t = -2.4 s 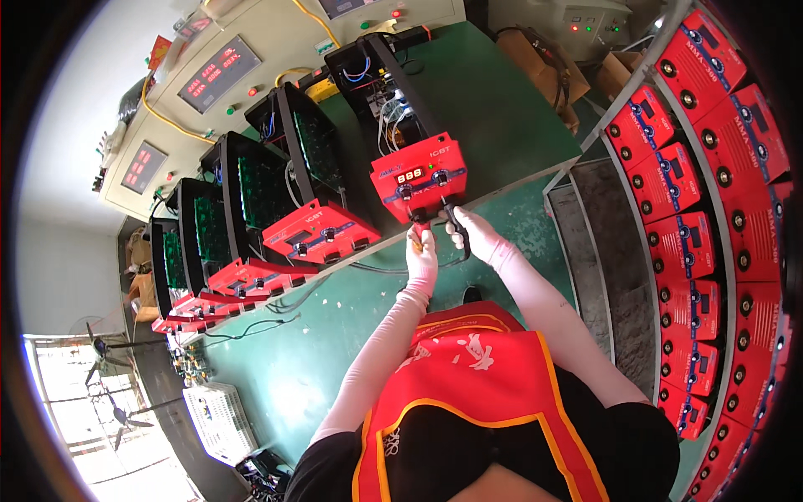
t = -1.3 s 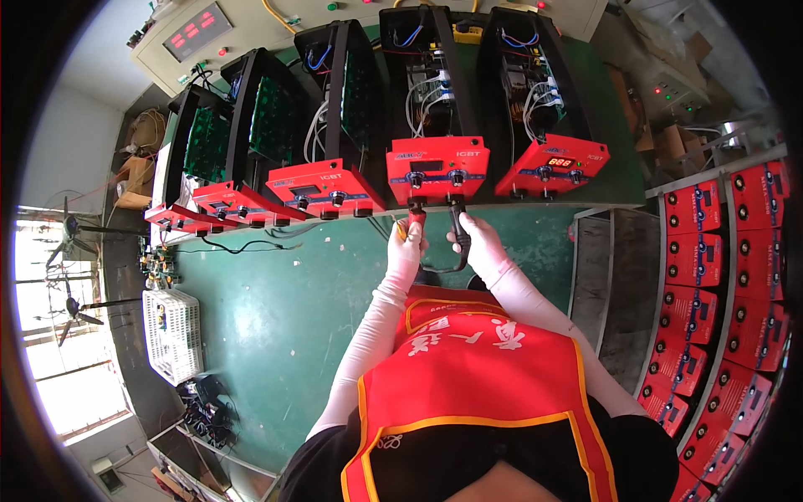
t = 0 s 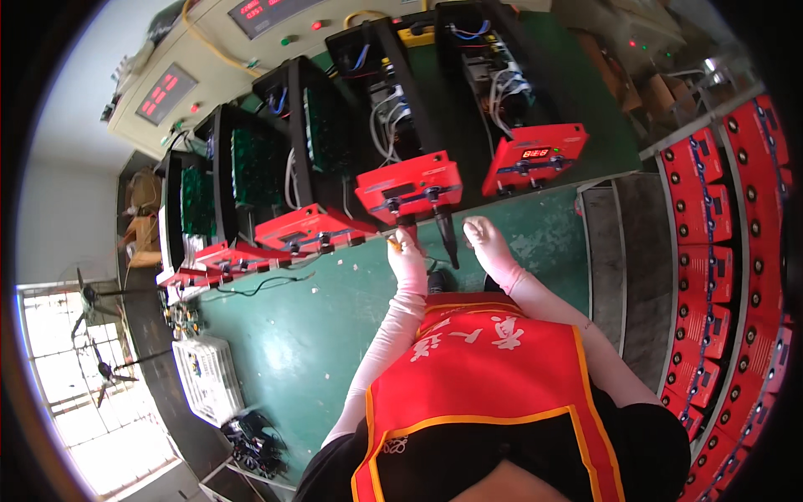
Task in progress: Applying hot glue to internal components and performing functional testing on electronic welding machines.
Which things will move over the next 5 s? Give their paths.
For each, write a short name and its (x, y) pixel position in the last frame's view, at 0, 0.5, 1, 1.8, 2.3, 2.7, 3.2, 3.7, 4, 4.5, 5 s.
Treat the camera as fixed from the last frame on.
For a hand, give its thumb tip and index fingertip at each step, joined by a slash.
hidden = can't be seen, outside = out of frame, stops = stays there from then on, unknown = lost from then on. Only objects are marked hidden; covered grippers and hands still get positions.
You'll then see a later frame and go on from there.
small yellow screwdriver: (394, 243) (382, 258) (378, 262) (474, 81) (494, 78) (489, 95) (487, 96) (489, 96) (489, 94) (491, 86) (480, 82)
red test cable with plug: (409, 230) (400, 240) (394, 243) (407, 244) stops
left hand: (399, 229)/(407, 240) (394, 246)/(388, 242) (390, 251)/(380, 242) (474, 87)/(463, 86) (489, 82)/(479, 84) (487, 99)/(478, 97) (486, 100)/(479, 97) (488, 103)/(481, 93) (488, 99)/(483, 91) (488, 93)/(482, 83) (473, 85)/(468, 78)
right hand: (464, 226)/(461, 225) (545, 173)/(562, 165) (560, 162)/(566, 159) (560, 153)/(549, 158) (585, 147)/(568, 152) (578, 150)/(564, 157) (580, 150)/(566, 158) (579, 150)/(566, 156) (580, 150)/(565, 156) (581, 150)/(564, 155) (591, 160)/(582, 159)

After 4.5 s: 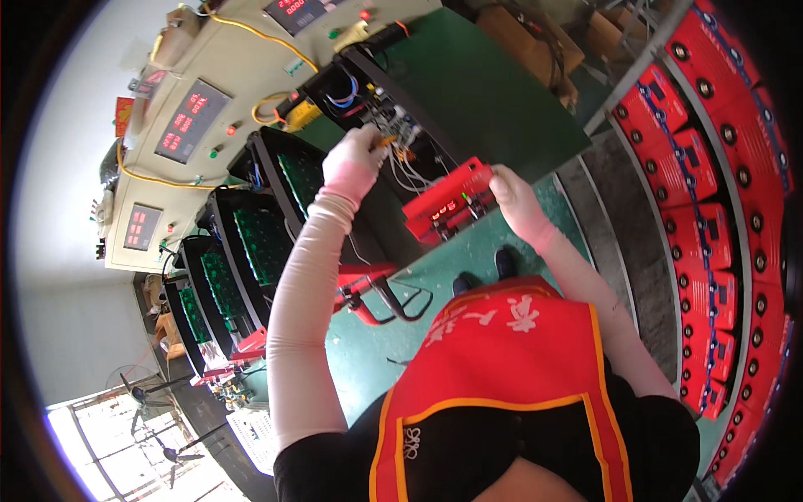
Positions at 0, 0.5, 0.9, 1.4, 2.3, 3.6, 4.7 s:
small yellow screwdriver: (386, 141) (378, 139) (374, 138) (375, 137) (368, 139) (381, 134) (372, 133)
left hand: (385, 150)/(377, 141) (371, 147)/(365, 140) (368, 148)/(362, 147) (364, 144)/(360, 145) (362, 143)/(358, 148) (373, 138)/(366, 138) (363, 138)/(358, 135)
right hand: (493, 179)/(487, 180) (511, 183)/(506, 180) (501, 198)/(496, 196) (488, 207)/(487, 198) (495, 197)/(495, 186) (484, 167)/(476, 156) (474, 166)/(470, 153)

